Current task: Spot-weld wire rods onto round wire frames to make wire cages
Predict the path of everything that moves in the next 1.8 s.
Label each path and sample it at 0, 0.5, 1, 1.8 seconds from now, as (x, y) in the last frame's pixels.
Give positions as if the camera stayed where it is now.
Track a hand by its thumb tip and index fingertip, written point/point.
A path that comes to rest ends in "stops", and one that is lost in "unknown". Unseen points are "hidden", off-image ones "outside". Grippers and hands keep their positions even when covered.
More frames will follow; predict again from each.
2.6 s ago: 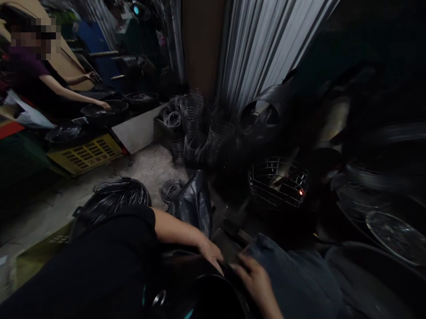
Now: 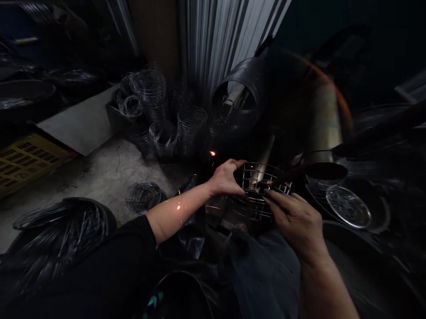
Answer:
round wire cage frame: (264, 190) (259, 182) (248, 216) (252, 217)
short wire rod: hidden (269, 265) (267, 276) (247, 230)
left hand: (248, 197)/(247, 162) (242, 199)/(234, 156) (227, 229)/(232, 181) (237, 232)/(246, 186)
right hand: (273, 198)/(267, 190) (265, 276)/(262, 255) (266, 299)/(258, 288) (259, 237)/(249, 230)

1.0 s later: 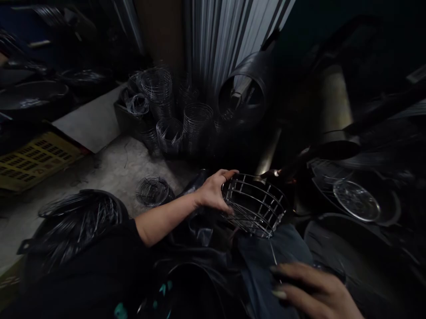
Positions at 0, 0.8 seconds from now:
short wire rod: (273, 253) (253, 215)
left hand: (235, 215)/(239, 172) (244, 218)/(252, 176)
right hand: (272, 273)/(264, 264) (265, 221)/(256, 215)

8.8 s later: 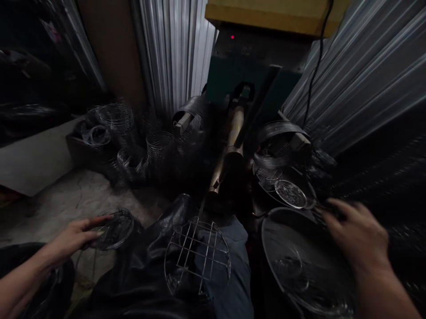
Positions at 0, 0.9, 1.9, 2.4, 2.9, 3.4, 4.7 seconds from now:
large wire rings: (318, 211) (289, 142) (202, 286) (196, 265) (196, 266) (197, 262) (193, 269)
small wire ring: hidden (172, 234) (157, 237) (155, 217) (170, 215) (170, 218) (168, 220)
right hand: (322, 208)/(326, 200) (303, 137)/(306, 130) outside/(235, 278) (224, 263)/(229, 253) (223, 267)/(228, 253) (224, 270)/(222, 256) (218, 290)/(230, 262)

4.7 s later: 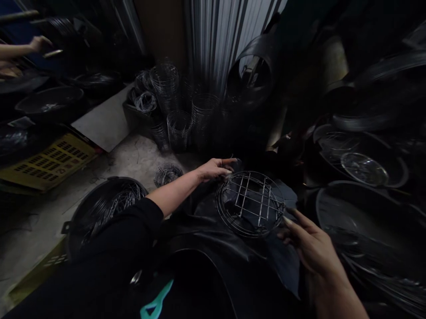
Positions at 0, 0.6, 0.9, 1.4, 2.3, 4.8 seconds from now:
large wire rings: (252, 206) (251, 205) (251, 205) (251, 208) (271, 198) (253, 205)
left hand: (231, 174)/(236, 161) (234, 178)/(244, 156) (233, 179)/(243, 158) (222, 200)/(243, 166) (249, 196)/(269, 181) (238, 178)/(246, 162)
right hand: (284, 221)/(287, 209) (283, 215)/(283, 203) (281, 216)/(284, 203) (274, 223)/(279, 207) (288, 204)/(283, 190) (280, 210)/(284, 201)

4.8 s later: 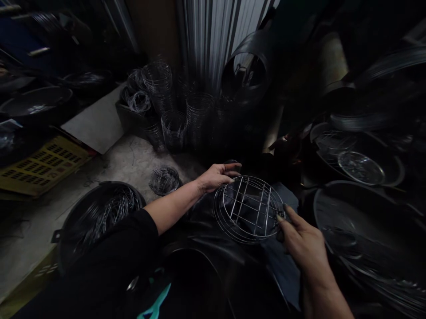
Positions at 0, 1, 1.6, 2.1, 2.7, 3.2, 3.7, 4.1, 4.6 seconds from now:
round wire cage frame: (249, 208) (242, 213) (251, 202) (250, 204) (246, 203) (242, 201) (258, 178) (260, 181) (260, 182)
short wire rods: hidden hidden hidden hidden outside (367, 293) (309, 210) (269, 198) (234, 203)
left hand: (233, 184)/(242, 166) (237, 193)/(242, 173) (245, 203)/(245, 171) (246, 203)/(244, 174) (238, 202)/(239, 172) (232, 199)/(233, 171) (247, 190)/(249, 154) (248, 193)/(253, 157) (250, 191)/(254, 158)
right hand: (277, 217)/(281, 206) (267, 241)/(272, 217) outside outside outside (371, 289)/(394, 287) (310, 217)/(310, 207) (267, 207)/(259, 203) (235, 205)/(226, 207)

